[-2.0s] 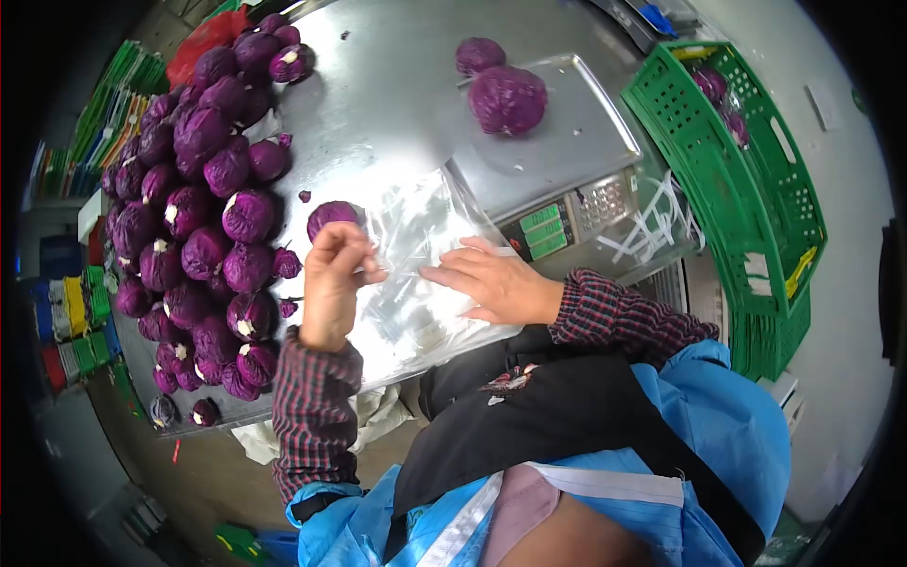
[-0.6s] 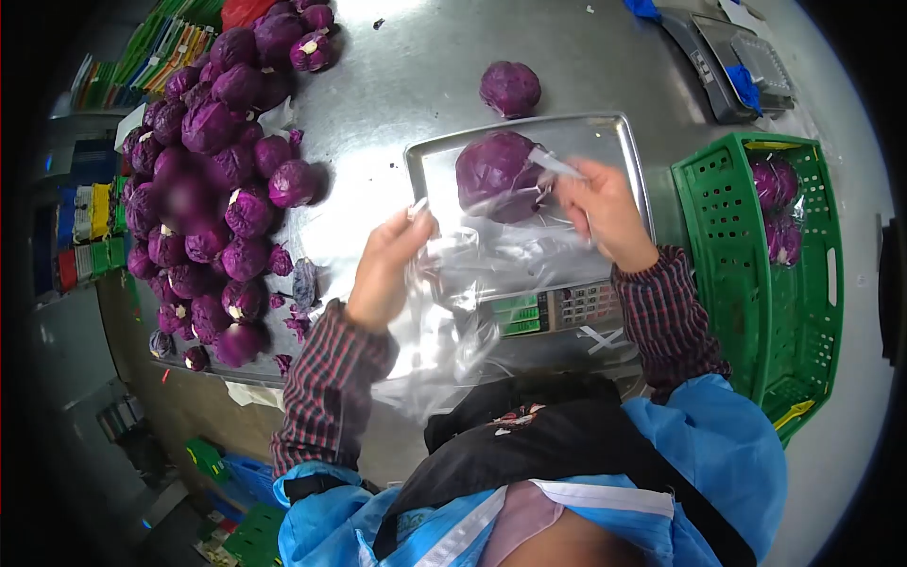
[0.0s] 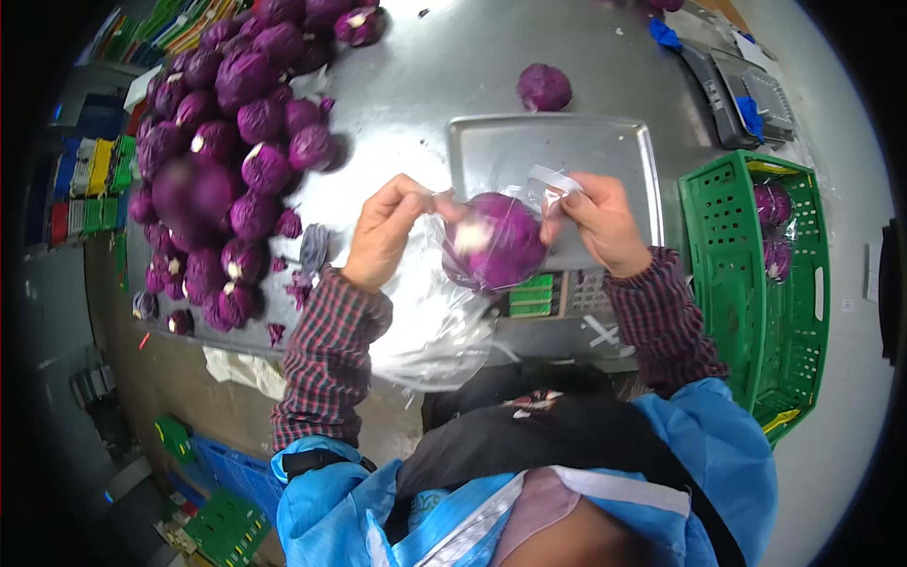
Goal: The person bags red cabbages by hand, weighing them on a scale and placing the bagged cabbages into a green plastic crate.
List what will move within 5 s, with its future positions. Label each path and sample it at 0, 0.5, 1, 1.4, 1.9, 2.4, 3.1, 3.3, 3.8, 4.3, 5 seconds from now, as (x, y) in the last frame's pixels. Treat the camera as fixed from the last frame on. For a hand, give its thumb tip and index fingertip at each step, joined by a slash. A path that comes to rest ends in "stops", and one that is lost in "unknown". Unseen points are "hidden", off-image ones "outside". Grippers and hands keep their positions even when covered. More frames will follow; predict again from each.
red cabbage: (495, 241) (351, 351) (335, 387) (343, 400) (331, 404) (336, 363) (361, 350) (363, 340) (499, 347) (796, 327) hidden
clear plastic bag: (489, 248) (361, 362) (347, 403) (354, 417) (346, 411) (360, 345) (382, 338) (378, 332) (492, 333) (799, 321) hidden
left hand: (421, 192)/(429, 207) (354, 374)/(346, 332) (375, 426)/(360, 417) (375, 433)/(356, 431) (364, 449)/(347, 444) (341, 376)/(339, 371) (400, 366)/(376, 313) (375, 349)/(369, 297) (424, 297)/(465, 276) (603, 333)/(603, 325) (392, 325)/(384, 307)
right hand: (558, 200)/(544, 208) (400, 383)/(404, 374) (360, 418)/(365, 399) (363, 455)/(367, 443) (587, 390)/(587, 373) (370, 320)/(365, 303) (400, 330)/(391, 299) (363, 309)/(377, 299) (531, 371)/(555, 271) (807, 338)/(803, 321) (517, 111)/(537, 57)

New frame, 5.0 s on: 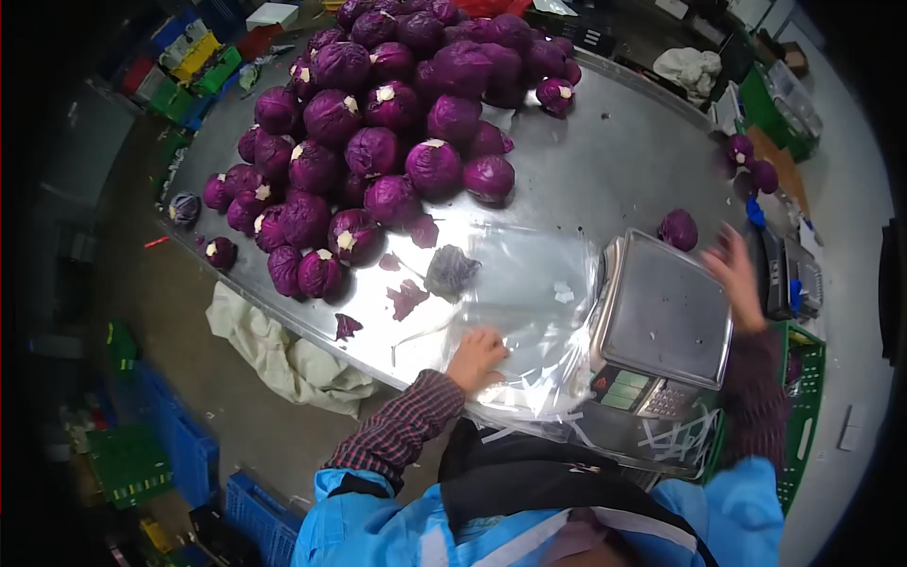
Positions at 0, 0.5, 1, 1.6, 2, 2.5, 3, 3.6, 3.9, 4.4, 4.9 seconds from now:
red cabbage: (496, 71) (467, 65) (609, 168) (684, 296) (684, 296) (684, 296) (670, 290) (615, 386) (522, 402) (515, 412) (527, 444)
clear plastic bag: (524, 312) (506, 316) (513, 307) (527, 336) (546, 418) (619, 416) (650, 263) (614, 374) (544, 413) (524, 430) (537, 449)
left hand: (500, 375)/(504, 356) (493, 369)/(488, 363) (489, 354)/(484, 353) (505, 359)/(496, 358) (539, 437)/(581, 399) (640, 354)/(640, 366) (651, 275)/(647, 269) (589, 310)/(593, 313) (521, 420)/(564, 373) (520, 452)/(518, 447) (528, 456)/(527, 449)
right hand: (710, 256)/(724, 223) (445, 67)/(491, 55) (638, 159)/(623, 153) (586, 408)/(601, 353) (567, 424)/(581, 416) (700, 377)/(694, 368) (697, 281)/(696, 278) (679, 394)/(674, 392) (596, 448)/(593, 438) (525, 466)/(534, 449) (599, 504)/(609, 485)

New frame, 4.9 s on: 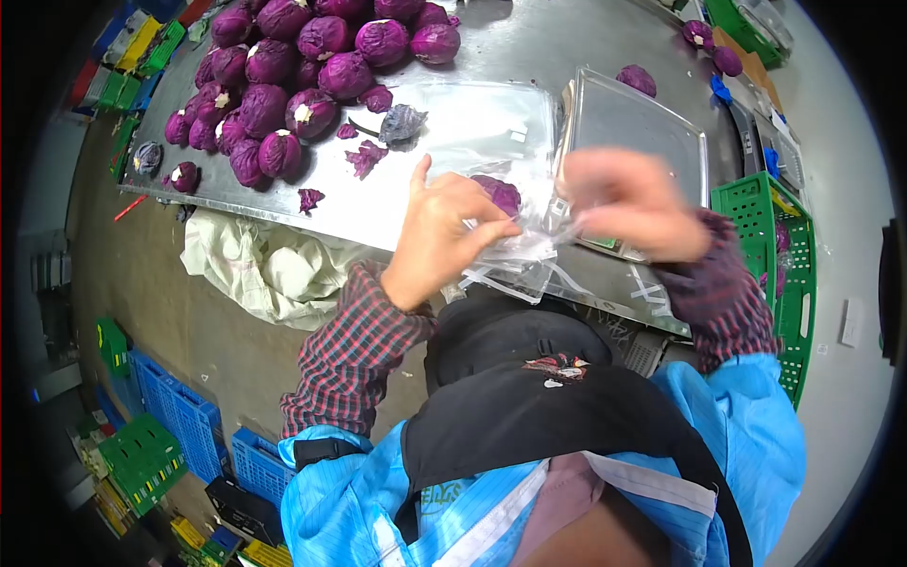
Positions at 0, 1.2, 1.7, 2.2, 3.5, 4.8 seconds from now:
red cabbage: (492, 201) (470, 210) (489, 202) (625, 180) (754, 333) hidden
clear plastic bag: (507, 220) (470, 212) (490, 204) (633, 175) (757, 331) hidden
clear plastic bag: hidden hidden hidden hidden (482, 229) (527, 231)
left hand: (500, 233)/(496, 223) (449, 199)/(439, 180) (485, 226)/(474, 164) (549, 110)/(608, 154) (475, 233)/(469, 220) (481, 195)/(480, 193)
right hand: (594, 227)/(598, 206) (528, 182)/(524, 197) (487, 171)/(483, 168) (688, 183)/(659, 143) (770, 337)/(769, 344) (654, 258)/(652, 242)

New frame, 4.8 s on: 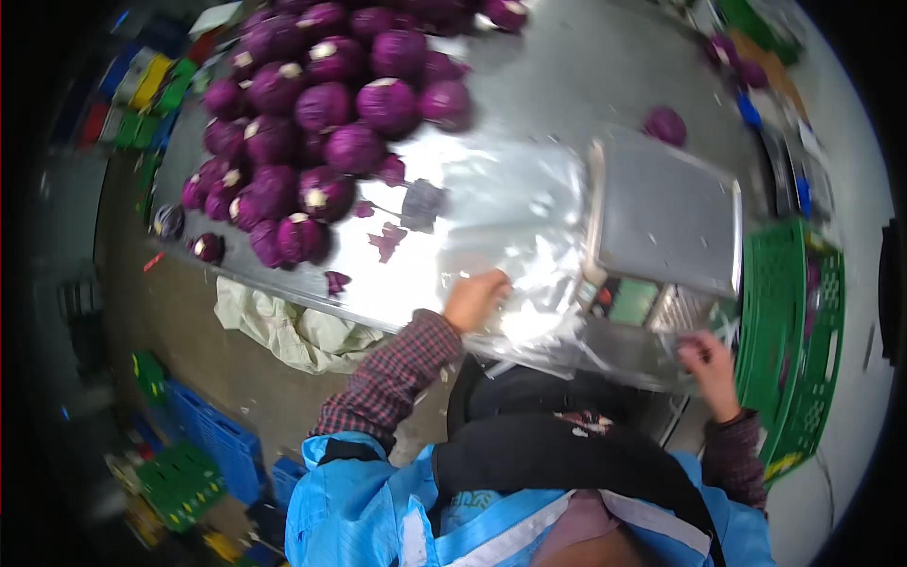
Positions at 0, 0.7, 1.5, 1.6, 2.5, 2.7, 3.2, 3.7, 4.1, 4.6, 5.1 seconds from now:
red cabbage: (400, 54) (385, 52) (390, 56) (392, 49) (671, 175) (671, 175) (671, 175) (671, 159) (534, 268) (502, 224) (502, 224)
small red cabbage: (663, 126) (663, 126) (663, 126) (663, 126) (663, 126) (663, 126) (663, 126) (663, 126) (663, 126) (663, 126) (656, 90)
clear plastic bag: (553, 323) (448, 259) (464, 247) (464, 245) (538, 262) (559, 278) (553, 286) (539, 276) (534, 247) (536, 199) (549, 209)
left hand: (506, 291)/(505, 287) (371, 267)/(377, 269) (397, 253)/(403, 255) (396, 250)/(401, 251) (480, 216)/(478, 214) (488, 237)/(486, 232) (507, 262)/(509, 244) (517, 294)/(520, 231) (496, 282)/(523, 214) (472, 229)/(494, 151) (498, 229)/(513, 154)
right hand: (675, 359)/(676, 337) (377, 63)/(403, 23) (399, 73)/(374, 39) (399, 63)/(390, 29) (714, 194)/(724, 168) (750, 212)/(749, 191) (761, 247)/(762, 230) (671, 151)/(664, 127) (564, 244)/(531, 235) (625, 126)/(633, 113) (667, 84)/(660, 75)

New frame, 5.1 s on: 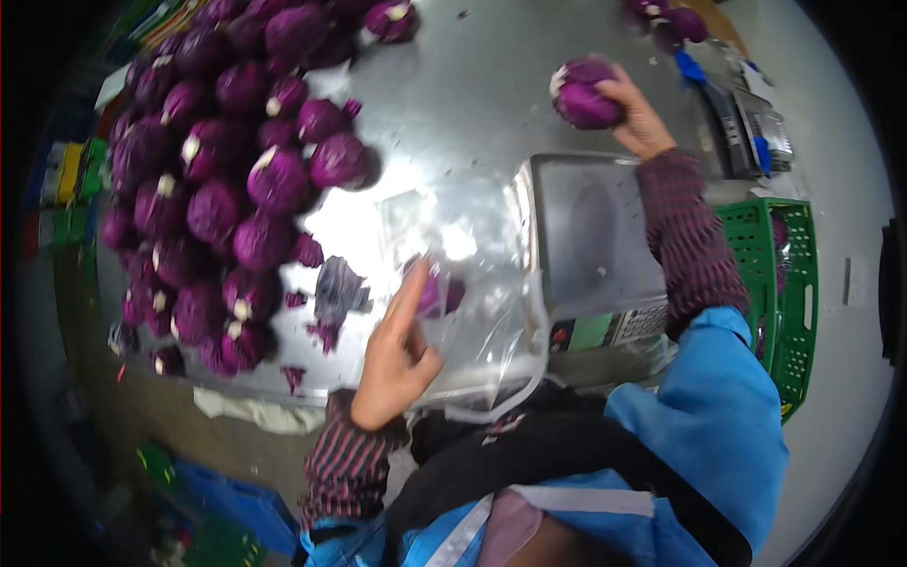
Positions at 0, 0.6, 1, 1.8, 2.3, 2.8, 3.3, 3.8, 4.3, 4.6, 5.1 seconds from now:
red cabbage: (437, 291) (437, 291) (437, 291) (437, 291) (437, 291) (428, 291) (482, 277) stops
small red cabbage: (588, 94) (626, 227) (630, 240) (560, 403) (441, 356) (438, 348) (466, 337) stops
clear plastic bag: (475, 319) (454, 365) (499, 372) (469, 377) (424, 381) (434, 362) (447, 350) (470, 364) (480, 361) (484, 361) (491, 348)
left hand: (425, 354)/(418, 265) (415, 388)/(396, 316) (455, 398)/(445, 368) (445, 391)/(431, 375) (447, 429)/(448, 418) (440, 417)/(443, 408) (426, 422)/(426, 404) (462, 409)/(469, 411) (469, 406)/(471, 409) (437, 412)/(437, 403) (463, 402)/(470, 400)
right hand: (603, 86)/(590, 69) (602, 245)/(626, 167) (706, 255)/(736, 192) (593, 456)/(539, 370) (423, 384)/(432, 327) (433, 363)/(423, 340) (470, 394)/(449, 368) (478, 441)/(477, 429) (503, 449)/(500, 444) (668, 407)/(660, 398) (533, 375)/(510, 378)

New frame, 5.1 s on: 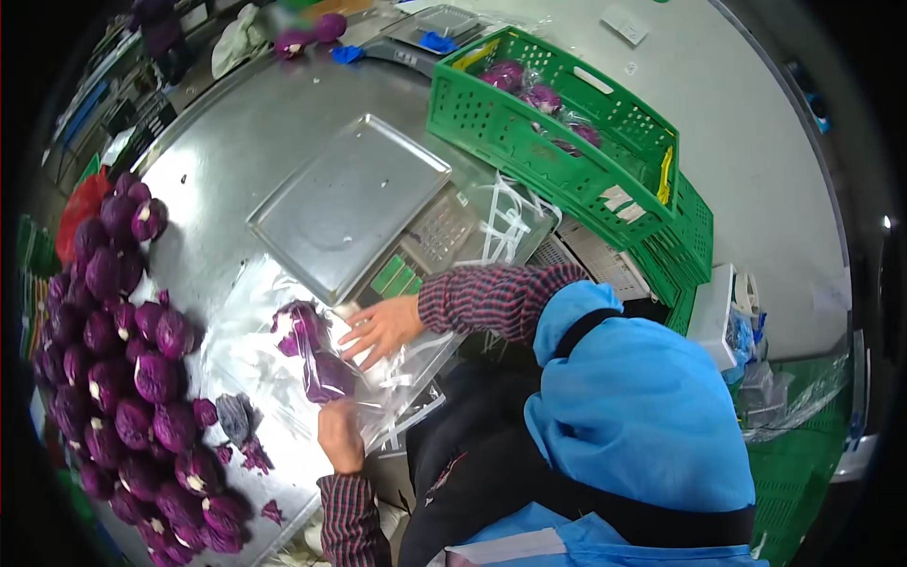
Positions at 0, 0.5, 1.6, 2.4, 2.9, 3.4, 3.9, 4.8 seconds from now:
red cabbage: (298, 327) (380, 403) (342, 365) (360, 359) (399, 279) (642, 134) (632, 168) hidden
small red cabbage: (329, 377) (330, 435) (331, 413) (341, 404) (328, 335) (602, 118) (610, 152) hidden
clear plastic bag: (326, 361) (326, 432) (310, 408) (338, 396) (362, 314) (633, 115) (628, 147) hidden
left hand: (348, 417)/(347, 411) (252, 458)/(258, 458) (266, 447)/(270, 447) (340, 424)/(308, 403) (309, 351)/(325, 325) (618, 97)/(601, 103) (614, 149)/(609, 125) (366, 323)/(353, 322)
right hand: (381, 353)/(362, 370) (316, 339)/(328, 353) (276, 346)/(294, 360) (363, 370)/(319, 372) (400, 251)/(373, 237) (662, 109)/(648, 103) (641, 154)/(640, 140) (569, 80)/(556, 65)

